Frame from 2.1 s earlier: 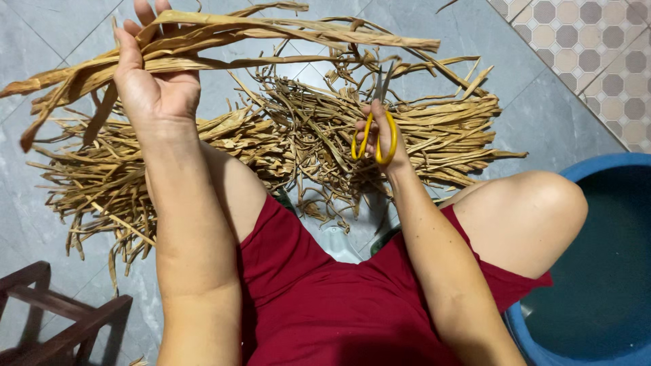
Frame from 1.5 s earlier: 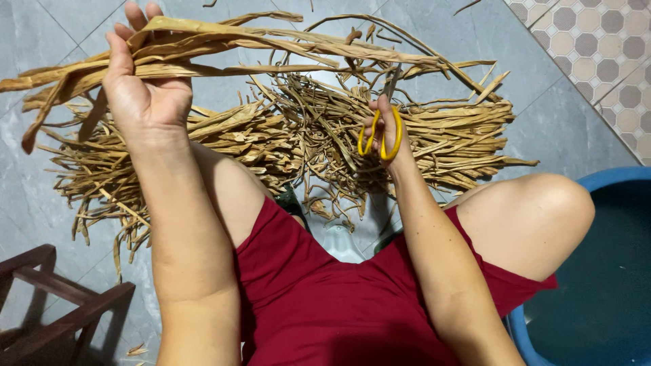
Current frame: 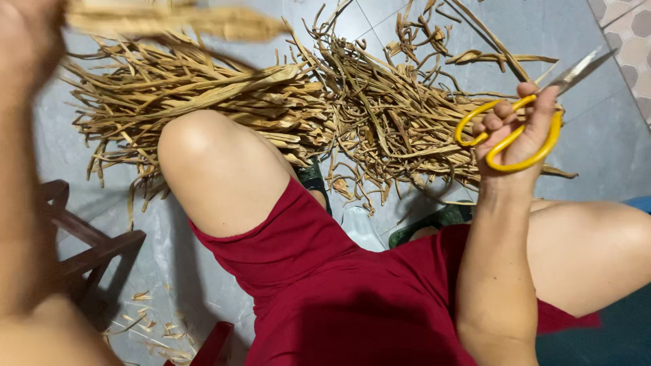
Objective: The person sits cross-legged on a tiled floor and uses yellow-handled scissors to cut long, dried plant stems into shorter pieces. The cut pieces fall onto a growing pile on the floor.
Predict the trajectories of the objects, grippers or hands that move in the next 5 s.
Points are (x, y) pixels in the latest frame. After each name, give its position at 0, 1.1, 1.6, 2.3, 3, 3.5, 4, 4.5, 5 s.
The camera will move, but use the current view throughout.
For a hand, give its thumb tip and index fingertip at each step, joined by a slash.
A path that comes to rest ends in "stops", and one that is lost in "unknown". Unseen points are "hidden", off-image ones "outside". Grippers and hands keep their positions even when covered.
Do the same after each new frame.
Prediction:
yellow-handled scissors: (529, 110) outside outside outside outside outside (554, 111) (512, 98) (529, 103)
bunch of dried stems with broad ends: hidden hidden hidden (466, 76) (449, 96) (484, 12) (454, 29) (456, 91) (446, 98)
left hand: (81, 28)/(90, 25) (307, 24)/outside (443, 123)/(440, 116) (463, 83)/(486, 64) (467, 112)/(464, 103) (508, 31)/(501, 37) outside/(497, 10) (472, 108)/(480, 103) (460, 112)/(465, 112)
right hand: (558, 93)/(525, 93) outside outside outside outside outside (528, 112)/(560, 94) (490, 106)/(533, 76) (498, 114)/(544, 78)

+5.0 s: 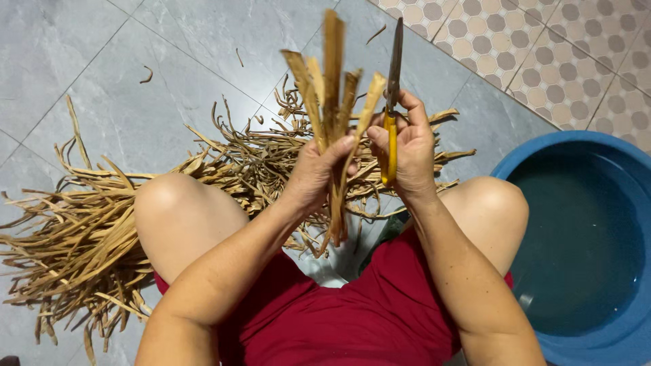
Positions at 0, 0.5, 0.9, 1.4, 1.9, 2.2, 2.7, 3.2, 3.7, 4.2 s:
yellow-handled scissors: (391, 112) (383, 139) (369, 146) (367, 145) (405, 129) (415, 121) (416, 109) (413, 111) (369, 145) (390, 135)
bunch of dried stems with broad ends: (334, 132) (320, 129) (326, 132) (332, 136) (337, 139) (344, 144) (345, 148) (344, 144) (328, 132) (330, 135)
left hand: (349, 138)/(355, 137) (333, 127)/(335, 132) (341, 130)/(346, 130) (346, 135)/(350, 134) (355, 140)/(355, 141) (353, 137)/(366, 151) (352, 143)/(366, 143) (356, 146)/(362, 140) (344, 131)/(349, 128) (346, 132)/(354, 132)
right hand: (373, 129)/(392, 91) (364, 151)/(378, 116) (347, 160)/(366, 123) (350, 151)/(353, 133) (386, 128)/(386, 120) (379, 131)/(404, 103) (387, 122)/(401, 95) (383, 125)/(399, 96) (347, 158)/(355, 133) (366, 135)/(374, 124)

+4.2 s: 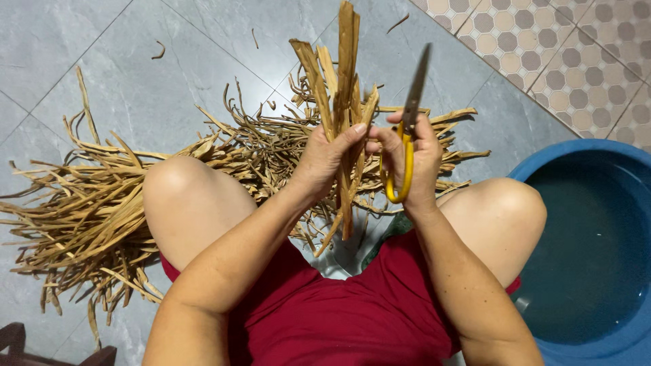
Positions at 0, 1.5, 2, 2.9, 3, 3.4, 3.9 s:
yellow-handled scissors: (406, 132) (379, 145) (388, 142) (460, 110) (464, 109) (463, 109) (423, 118)
bunch of dried stems with broad ends: (343, 127) (335, 126) (337, 129) (361, 152) (360, 155) (340, 144) (351, 142)
left hand: (360, 126)/(368, 126) (351, 122)/(360, 126) (355, 125)/(364, 132) (370, 143)/(380, 123) (372, 145)/(388, 131) (362, 133)/(360, 135) (375, 140)/(379, 135)
right hand: (380, 130)/(390, 119) (357, 151)/(365, 132) (371, 142)/(372, 139) (426, 117)/(444, 89) (430, 120)/(444, 90) (429, 121)/(443, 90) (386, 124)/(411, 98)

